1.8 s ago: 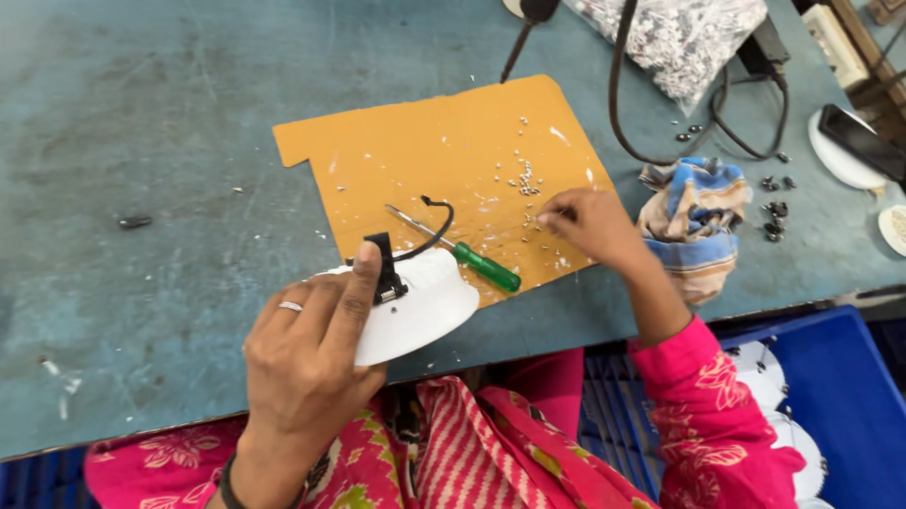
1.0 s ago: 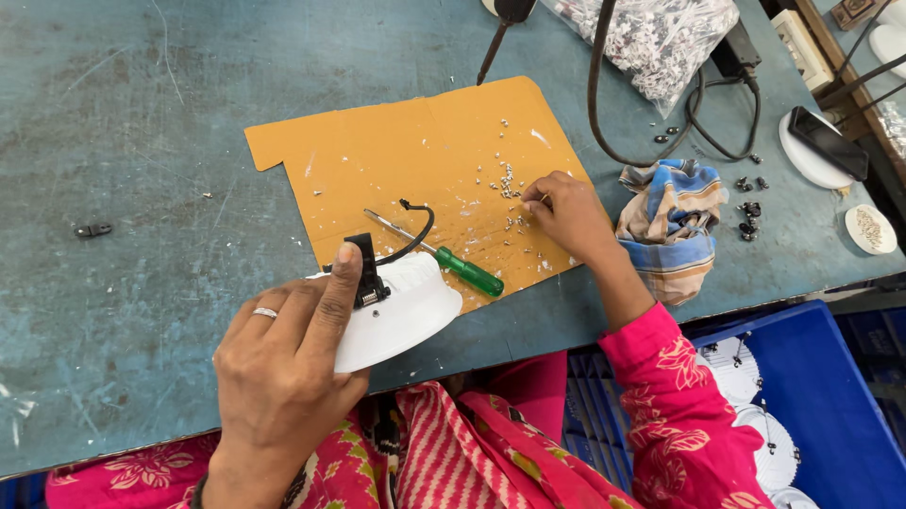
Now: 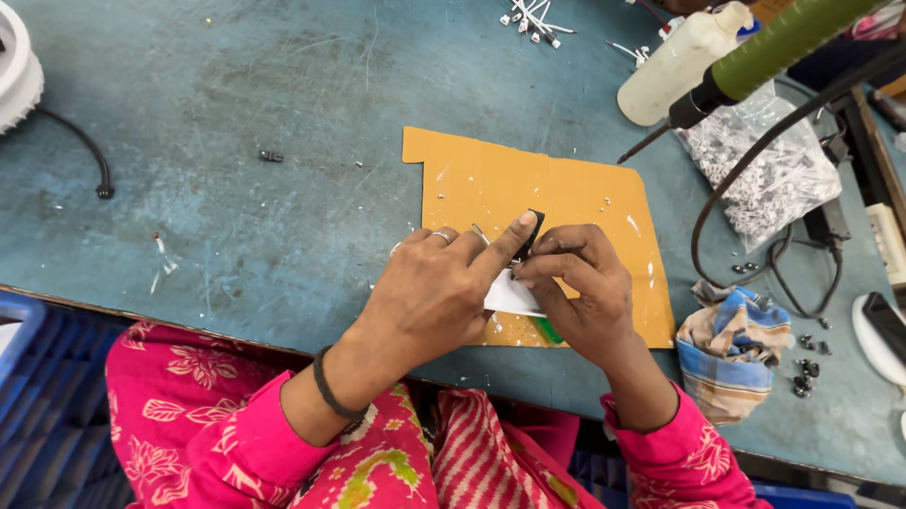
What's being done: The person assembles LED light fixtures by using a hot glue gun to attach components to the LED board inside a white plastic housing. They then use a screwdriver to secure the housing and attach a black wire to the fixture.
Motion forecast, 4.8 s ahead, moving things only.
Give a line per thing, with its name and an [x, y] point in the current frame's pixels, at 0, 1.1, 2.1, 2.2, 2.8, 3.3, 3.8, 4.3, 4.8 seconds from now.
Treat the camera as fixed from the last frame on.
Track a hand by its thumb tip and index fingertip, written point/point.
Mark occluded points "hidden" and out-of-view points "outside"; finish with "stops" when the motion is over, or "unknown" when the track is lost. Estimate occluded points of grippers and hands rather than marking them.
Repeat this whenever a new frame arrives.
white round light housing with black wire and clips: [488, 283] [486, 270] [486, 273] [488, 274] [488, 274] [488, 276] [491, 276] [490, 280] [445, 296]
green electric screwdriver: [772, 54] [772, 54] [831, 218] [827, 274] [756, 254] [759, 240] [734, 229] [709, 246] [838, 131]
left hand: [483, 296]/[526, 215] [478, 277]/[513, 196] [490, 275]/[512, 199] [488, 276]/[512, 198] [502, 277]/[515, 196] [488, 279]/[517, 197] [488, 278]/[520, 201] [480, 277]/[521, 204] [420, 303]/[429, 233]
right hand: [524, 272]/[523, 267] [546, 250]/[556, 238] outside outside outside outside outside outside/[902, 201] outside/[874, 77]

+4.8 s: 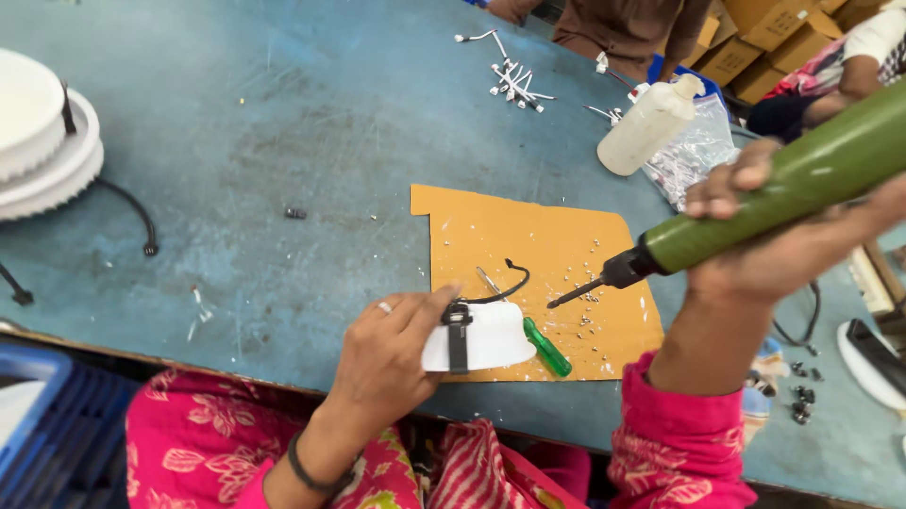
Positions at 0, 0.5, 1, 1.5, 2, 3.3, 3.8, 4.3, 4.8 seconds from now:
white round light housing with black wire and clips: [464, 336] [506, 302] [489, 366] [482, 383] [486, 376] [513, 354] stops
green electric screwdriver: [786, 184] [745, 172] stops
left hand: [440, 344]/[449, 280] [456, 322]/[403, 267] [474, 393]/[490, 331] [475, 420]/[499, 357] [456, 404]/[502, 334] [506, 360]/[557, 294] [513, 358]/[555, 291] [517, 353]/[556, 287] [533, 360]/[561, 287]
right hand: [889, 198]/[804, 144] [561, 323]/[584, 287] [493, 399]/[521, 344] [516, 357]/[502, 345] [594, 302]/[596, 296] [546, 343]/[543, 340] [543, 347]/[540, 337] [552, 339]/[546, 333] [555, 345]/[546, 336]

